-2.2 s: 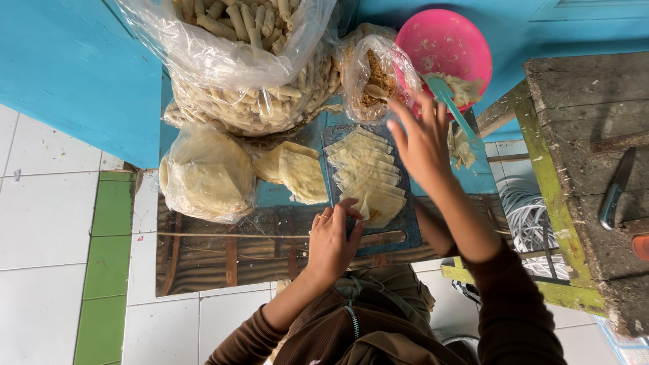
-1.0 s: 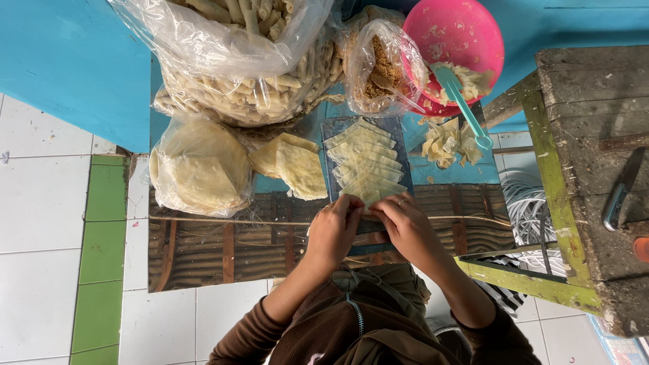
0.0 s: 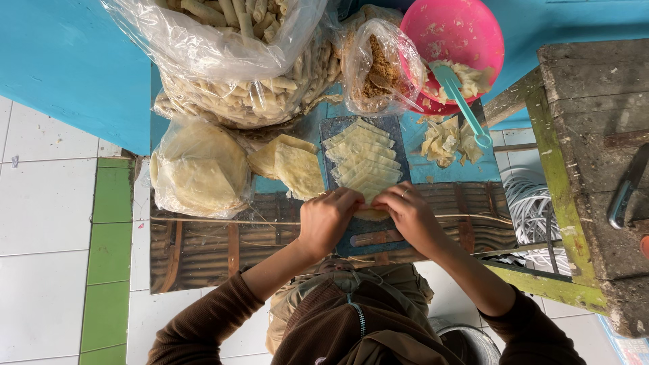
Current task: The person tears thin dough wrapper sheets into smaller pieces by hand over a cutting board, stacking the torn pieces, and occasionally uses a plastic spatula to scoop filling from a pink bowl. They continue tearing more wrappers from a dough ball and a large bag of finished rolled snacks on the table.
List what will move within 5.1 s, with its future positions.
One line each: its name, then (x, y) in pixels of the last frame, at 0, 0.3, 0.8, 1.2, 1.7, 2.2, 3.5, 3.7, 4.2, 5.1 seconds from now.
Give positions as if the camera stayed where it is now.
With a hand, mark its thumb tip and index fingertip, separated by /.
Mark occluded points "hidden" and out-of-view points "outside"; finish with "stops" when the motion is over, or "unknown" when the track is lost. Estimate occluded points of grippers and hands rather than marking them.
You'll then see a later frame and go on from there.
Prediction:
thin pale dough wrapper: (368, 201) (368, 194) (368, 187) (367, 188) outside hidden hidden hidden hidden hidden
small clear plastic spoon: (392, 91) (392, 91) (392, 91) (392, 91) (392, 91) (385, 84) (393, 183) (389, 199) (402, 172) hidden
left hand: (362, 203)/(357, 200) (362, 198)/(355, 193) (361, 191)/(354, 183) (361, 201)/(351, 185) (354, 197)/(347, 190) (353, 195)/(350, 182) (364, 209)/(350, 180) (364, 210)/(351, 180) (367, 215)/(348, 179) (430, 264)/(424, 219)
right hand: (378, 206)/(378, 200) (375, 201)/(379, 193) (376, 194)/(376, 185) (390, 196)/(378, 185) outside (381, 89)/(389, 83) (412, 190)/(409, 181) (406, 207)/(405, 197) (423, 181)/(423, 176) (443, 45)/(433, 47)

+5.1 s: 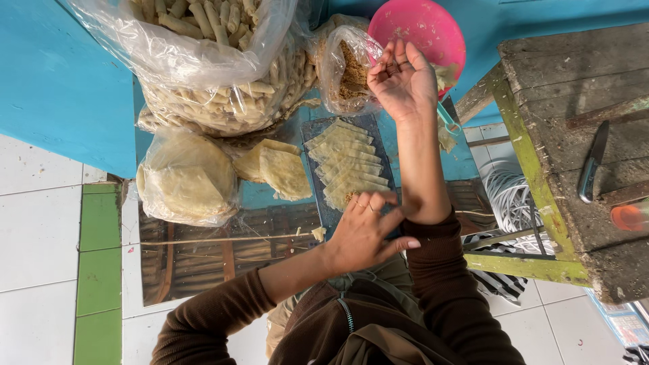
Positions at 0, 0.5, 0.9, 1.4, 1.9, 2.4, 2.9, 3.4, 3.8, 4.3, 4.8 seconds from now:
left hand: (417, 243)/(407, 201) (385, 224)/(378, 210) (338, 200)/(329, 188) (342, 201)/(334, 193) (339, 201)/(332, 185) (339, 201)/(333, 187) (344, 216)/(340, 193) (339, 207)/(342, 201) (345, 197)/(341, 188) (344, 200)/(343, 193) (348, 189)/(339, 186)
right hand: (411, 43)/(401, 45) (413, 69)/(408, 71) (377, 194)/(380, 185) (382, 200)/(358, 189) (385, 202)/(356, 190) (396, 200)/(389, 189) (368, 195)/(377, 184) (354, 212)/(355, 198) (363, 205)/(357, 196) (361, 195)/(361, 188) (358, 189)/(362, 183)

